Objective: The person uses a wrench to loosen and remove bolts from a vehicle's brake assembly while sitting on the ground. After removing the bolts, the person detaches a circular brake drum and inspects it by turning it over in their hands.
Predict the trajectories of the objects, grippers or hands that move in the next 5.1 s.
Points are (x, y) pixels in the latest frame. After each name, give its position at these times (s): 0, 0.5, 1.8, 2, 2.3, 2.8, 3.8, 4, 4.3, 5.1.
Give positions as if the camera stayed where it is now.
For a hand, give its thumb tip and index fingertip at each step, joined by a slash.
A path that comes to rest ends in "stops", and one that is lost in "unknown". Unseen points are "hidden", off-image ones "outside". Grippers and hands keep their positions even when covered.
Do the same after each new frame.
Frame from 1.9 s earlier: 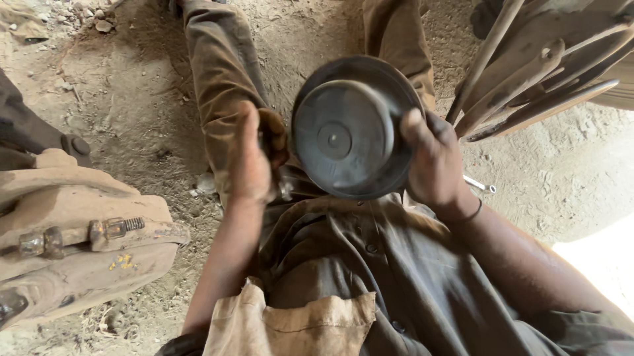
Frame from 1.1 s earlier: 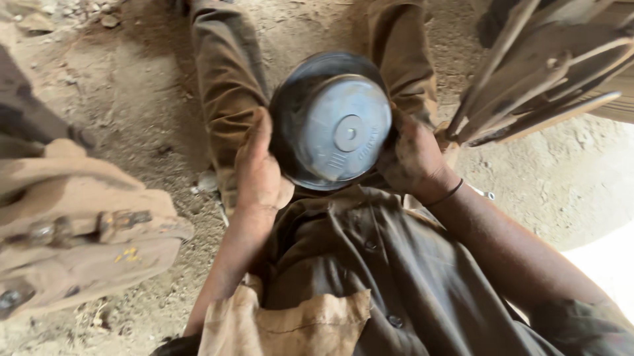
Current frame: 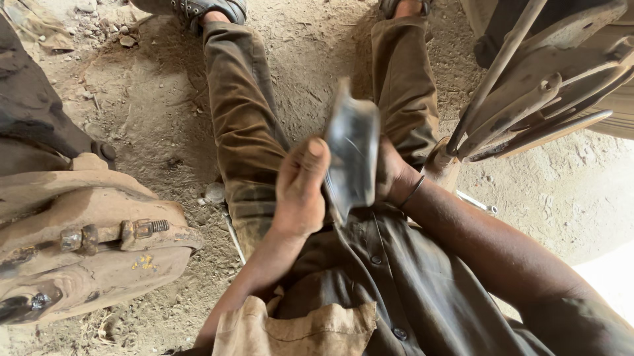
black rubber brake diaphragm: (351, 150) (335, 142) (318, 118) (312, 120) (300, 142) (295, 165) (352, 186) (346, 197) (339, 169) (305, 150)
metal brake chamber cover with hose: (443, 168) (443, 168) (443, 168) (443, 168) (443, 168) (443, 168) (430, 184) (400, 167) (370, 130) (330, 111)
left hand: (313, 146)/(334, 164) (316, 156)/(335, 168) (278, 136)/(292, 126) (299, 159)/(302, 137) (269, 135)/(300, 131) (289, 145)/(313, 136) (354, 129)/(374, 150) (347, 117)/(374, 142) (311, 111)/(350, 124) (279, 109)/(311, 106)
right hand: (353, 133)/(332, 137) (357, 131)/(334, 133) (371, 109)/(343, 112) (359, 112)/(351, 106) (339, 178)/(340, 161) (553, 134)/(591, 106) (441, 161)/(423, 164) (389, 152)/(375, 145) (362, 138)/(349, 136) (554, 122)/(529, 109)

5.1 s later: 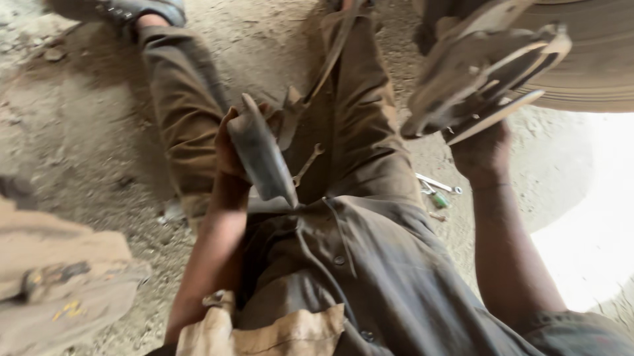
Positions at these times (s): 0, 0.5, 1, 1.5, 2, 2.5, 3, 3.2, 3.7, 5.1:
black rubber brake diaphragm: (263, 151) (234, 185) (244, 181) (218, 181) (271, 145) (274, 135) (266, 124) (272, 124) (272, 118) (266, 132)
metal clamp ring: (503, 84) (481, 109) (557, 199) (455, 193) (456, 214) stops
left hand: (228, 111)/(262, 105) (214, 102)/(279, 92) (219, 96)/(282, 90) (189, 74)/(268, 59) (204, 82)/(239, 77) (184, 123)/(207, 110) (219, 165)/(247, 146) (239, 179)/(253, 164) (237, 173)/(243, 163) (272, 187)/(267, 159)
right hand: (503, 98)/(479, 87) (578, 114)/(572, 132) (565, 155)/(556, 168) (438, 203)/(445, 199) (303, 198)/(288, 170) (329, 90)/(296, 91) (312, 104)/(284, 100) (314, 103)/(285, 100) (326, 90)/(293, 87) (313, 105)/(282, 105)

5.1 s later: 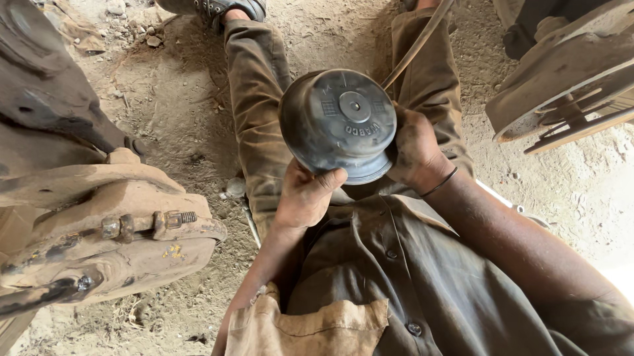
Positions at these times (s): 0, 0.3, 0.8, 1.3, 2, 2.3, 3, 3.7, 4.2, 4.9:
black rubber brake diaphragm: (339, 126) (331, 126) (333, 112) (348, 91) (349, 121) (359, 132) (359, 124) (358, 145) (358, 127) (379, 118)
left hand: (341, 176)/(339, 150) (326, 166)/(326, 146) (299, 149)/(304, 119) (296, 131)/(303, 123) (292, 137)/(308, 120) (290, 145)/(318, 122) (306, 135)/(316, 132) (303, 126)/(322, 118) (304, 120)/(308, 134) (318, 165)/(320, 156)
right hand: (385, 103)/(355, 102) (372, 122)/(345, 118) (399, 105)/(371, 103) (399, 111)/(384, 112) (396, 119)/(403, 98) (421, 97)/(391, 97) (399, 109)/(390, 92) (392, 157)/(379, 114) (388, 132)/(385, 108) (424, 118)/(392, 95)

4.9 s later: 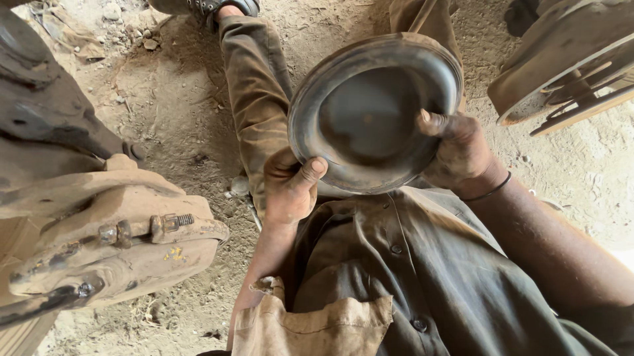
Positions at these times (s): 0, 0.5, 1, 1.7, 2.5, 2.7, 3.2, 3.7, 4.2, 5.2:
black rubber brake diaphragm: (375, 114) (373, 123) (373, 134) (365, 111) (382, 155) (380, 146) (386, 167) (388, 149) (394, 172) (388, 158)
left hand: (316, 164)/(318, 155) (311, 180)/(318, 165) (307, 183)/(316, 164) (314, 138)/(309, 147) (348, 131)/(345, 145) (344, 108)/(348, 130) (336, 126)/(354, 131) (351, 132)/(331, 130) (359, 164)/(356, 162) (347, 144)/(352, 144)
right hand: (421, 111)/(389, 89) (427, 125)/(389, 96) (432, 142)/(383, 121) (402, 123)/(423, 63) (396, 107)/(405, 120) (406, 83)/(397, 108) (410, 104)/(386, 121) (409, 102)/(420, 122) (401, 156)/(406, 145) (396, 132)/(386, 122)

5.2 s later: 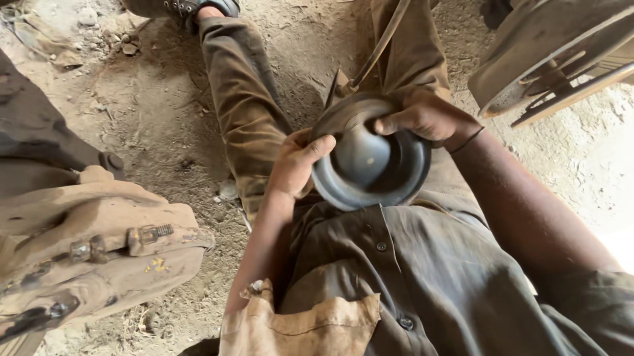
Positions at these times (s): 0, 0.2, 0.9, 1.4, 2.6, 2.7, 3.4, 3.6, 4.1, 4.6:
black rubber brake diaphragm: (371, 152) (373, 146) (359, 158) (352, 123) (334, 107) (334, 118) (346, 141) (338, 125) (329, 111) (379, 110)
left hand: (328, 142)/(333, 141) (337, 163)/(324, 171) (329, 174)/(337, 164) (339, 166)/(335, 167) (290, 145)/(290, 139) (277, 144)/(267, 141) (339, 148)/(344, 153) (344, 143)/(339, 150) (368, 158)/(361, 132) (398, 177)/(392, 170)
right hand: (375, 126)/(367, 116) (385, 124)/(372, 113) (362, 128)/(347, 126) (386, 92)/(373, 97) (368, 108)/(365, 108) (376, 115)/(365, 109) (366, 116)/(368, 100) (364, 121)/(369, 100) (371, 127)/(352, 124) (400, 111)/(363, 117)

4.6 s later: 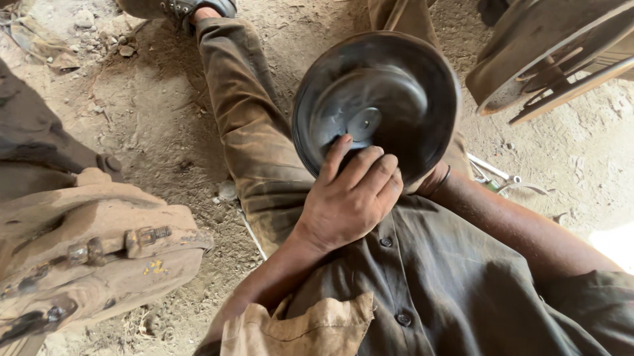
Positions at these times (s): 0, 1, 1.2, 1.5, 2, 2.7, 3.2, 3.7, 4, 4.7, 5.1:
black rubber brake diaphragm: (376, 114) (329, 113) (330, 114) (331, 113) (328, 153) (346, 194) (336, 171) (331, 151) (336, 161) (328, 144) (326, 148)
left hand: (396, 180)/(390, 174) (318, 168)/(309, 163) (319, 172)/(304, 157) (316, 167)/(295, 149) (294, 166)/(298, 165) (345, 209)/(341, 198) (327, 177)/(325, 170) (317, 141)/(309, 134) (327, 167)/(321, 155) (316, 142)/(307, 137) (297, 139)/(292, 137)
right hand: (398, 116)/(362, 121) (380, 133)/(343, 118) (374, 145)/(349, 118) (377, 146)/(350, 119) (380, 153)/(350, 132) (366, 201)/(352, 179) (346, 178)/(350, 160) (333, 138)/(342, 125) (343, 148)/(343, 136) (335, 131)/(342, 122) (345, 150)/(347, 144)

